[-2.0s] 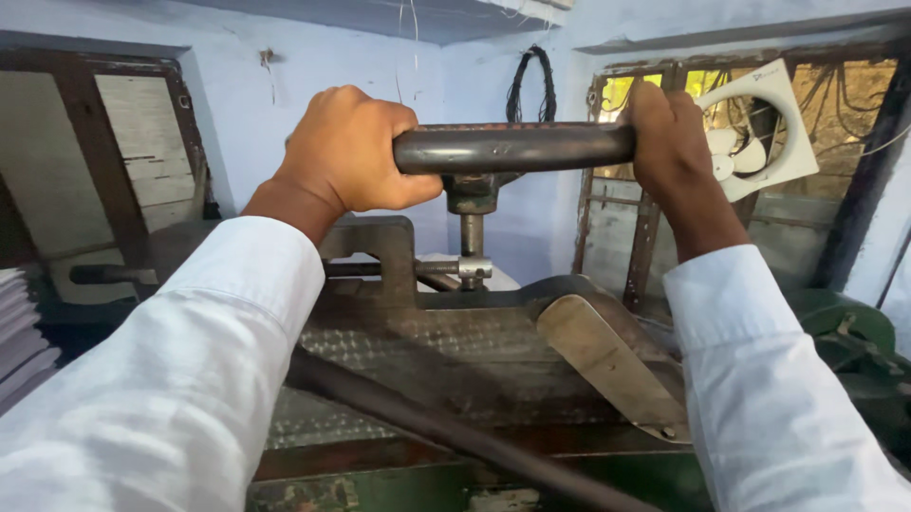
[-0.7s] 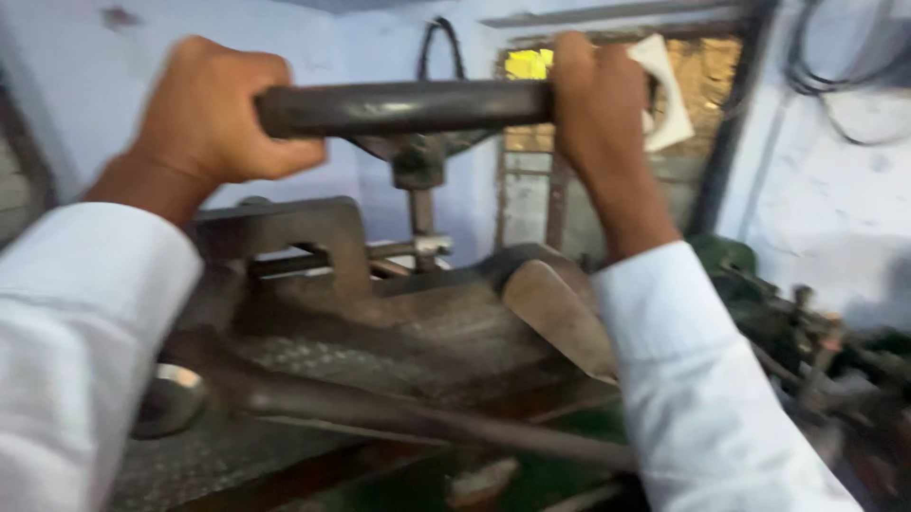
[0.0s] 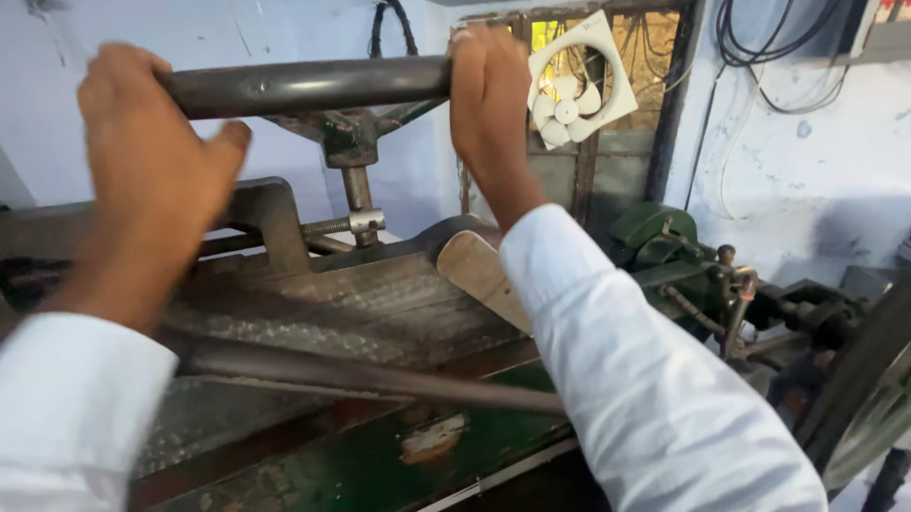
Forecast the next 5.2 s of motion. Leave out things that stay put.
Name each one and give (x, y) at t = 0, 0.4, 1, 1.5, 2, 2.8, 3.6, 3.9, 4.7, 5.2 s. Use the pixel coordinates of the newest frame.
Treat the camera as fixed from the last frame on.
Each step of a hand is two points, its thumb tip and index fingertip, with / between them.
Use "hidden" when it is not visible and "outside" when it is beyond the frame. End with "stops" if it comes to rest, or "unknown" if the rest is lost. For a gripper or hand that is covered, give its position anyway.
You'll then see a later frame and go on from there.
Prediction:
long steel lever bar: (356, 377) (356, 377) (414, 376) (432, 383) (437, 385) (445, 375) (468, 374) (487, 384) (519, 405) (534, 412)
small metal control lever: (740, 306) (740, 306) (740, 306) (751, 278) (728, 295) (759, 311) (766, 313) (768, 313) (789, 317) (789, 317)
left hand: (243, 137)/(156, 75) (415, 293)/(370, 245) (486, 350)/(471, 376) (505, 353)/(494, 375) (509, 352)/(497, 373) (512, 343)/(500, 368) (544, 350)/(530, 371) (551, 354)/(537, 373) (571, 376)/(559, 393) (521, 380)/(504, 401)
right hand: (468, 40)/(461, 60) (491, 174)/(502, 121) (621, 355)/(615, 345) (692, 272)/(695, 266) (682, 268)/(684, 268) (710, 279)/(721, 277) (720, 281)/(729, 280) (719, 276)/(730, 283) (596, 381)/(597, 393) (595, 388)/(592, 399)

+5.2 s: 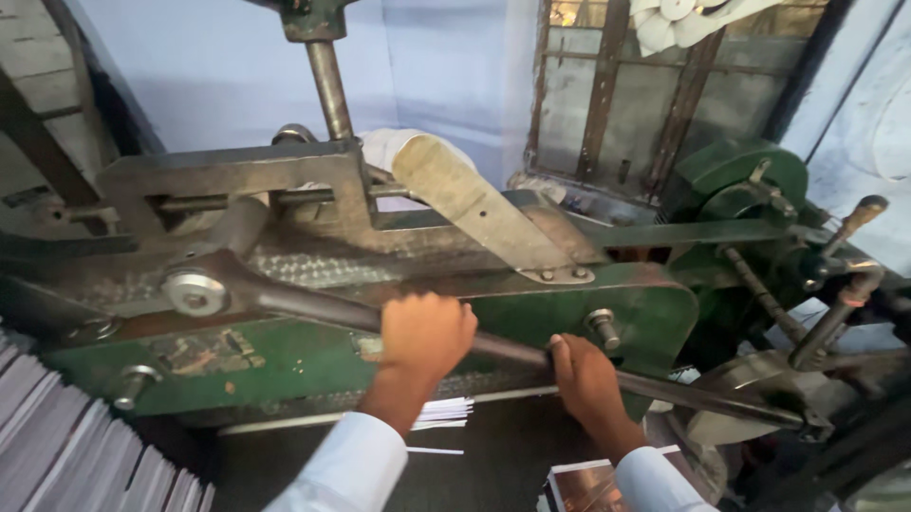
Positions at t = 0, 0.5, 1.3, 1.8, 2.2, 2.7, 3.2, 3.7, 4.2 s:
long steel lever bar: (498, 348) (489, 355) (477, 358) (446, 354) (416, 342) (389, 333) (372, 324) (361, 314) (340, 309)
left hand: (469, 312)/(449, 329) (452, 320)/(433, 331) (442, 321)/(421, 331) (416, 316)/(393, 326) (386, 306)/(366, 317) (352, 291)/(333, 304) (325, 275)/(306, 291) (209, 215)/(190, 229) (193, 216)/(179, 229)
right hand: (558, 340)/(558, 351) (550, 348)/(549, 354) (539, 356)/(531, 359) (514, 351)/(510, 359) (486, 342)/(484, 355) (456, 331)/(456, 343) (445, 319)/(448, 333) (442, 308)/(444, 318) (408, 291)/(414, 295)

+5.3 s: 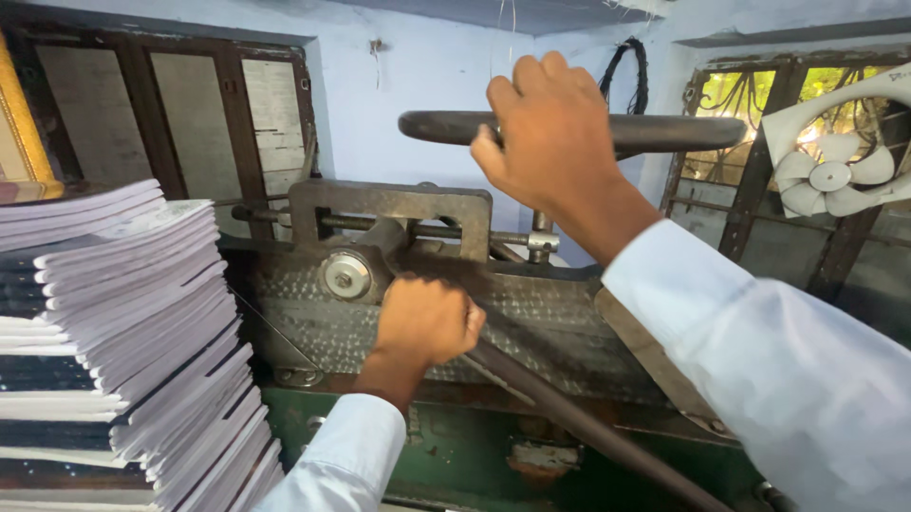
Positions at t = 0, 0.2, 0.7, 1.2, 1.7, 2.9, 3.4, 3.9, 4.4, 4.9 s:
long steel lever bar: (555, 408) (552, 404) (541, 398) (515, 383) (467, 355) (501, 375) (533, 396) (540, 400) (544, 403) (557, 411)
right hand: (485, 133)/(501, 108) (442, 131)/(477, 119) (432, 144)/(441, 133) (405, 138)/(408, 127) (400, 143)/(406, 128) (425, 156)/(419, 130) (688, 164)/(696, 148) (734, 179)/(744, 161) (726, 197)/(741, 175) (690, 267)/(693, 240)

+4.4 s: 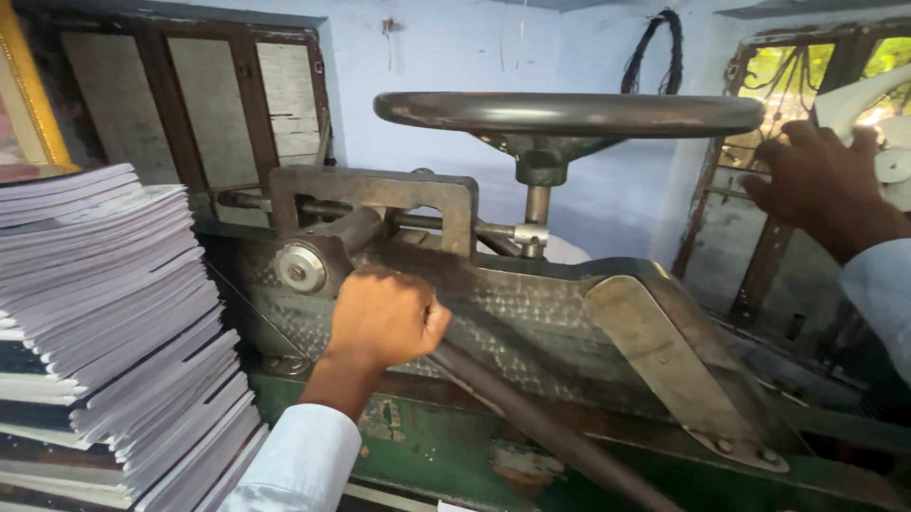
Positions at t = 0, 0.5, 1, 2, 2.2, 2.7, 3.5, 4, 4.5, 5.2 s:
long steel lever bar: (520, 412) (533, 422) (534, 421) (550, 425) (553, 420) (547, 400) stops
left hand: (440, 307)/(421, 311) (440, 308)/(422, 312) (442, 308)/(423, 311) (435, 309)/(414, 318) (432, 319)/(415, 323) (428, 407)/(426, 350) outside outside outside outside
right hand: (749, 188)/(770, 162) (693, 269)/(700, 237) (578, 398)/(587, 380) (554, 431)/(572, 446) (552, 431)/(570, 442) (536, 478)/(568, 438) outside outside outside outside

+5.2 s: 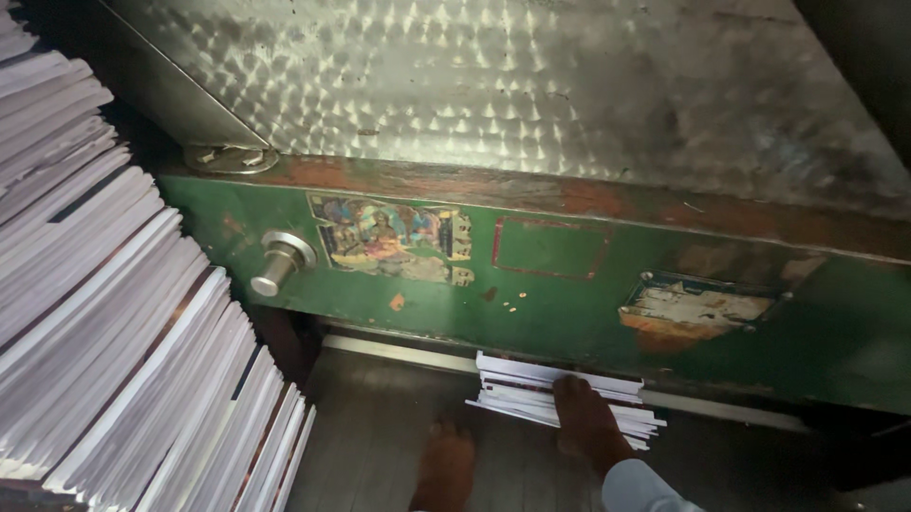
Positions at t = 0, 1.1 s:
bunch of white paper strips: (562, 398) (514, 440)
left hand: (460, 462)/(459, 434) (481, 462)/(474, 450)
right hand: (569, 432)/(559, 387) (557, 488)/(560, 472)

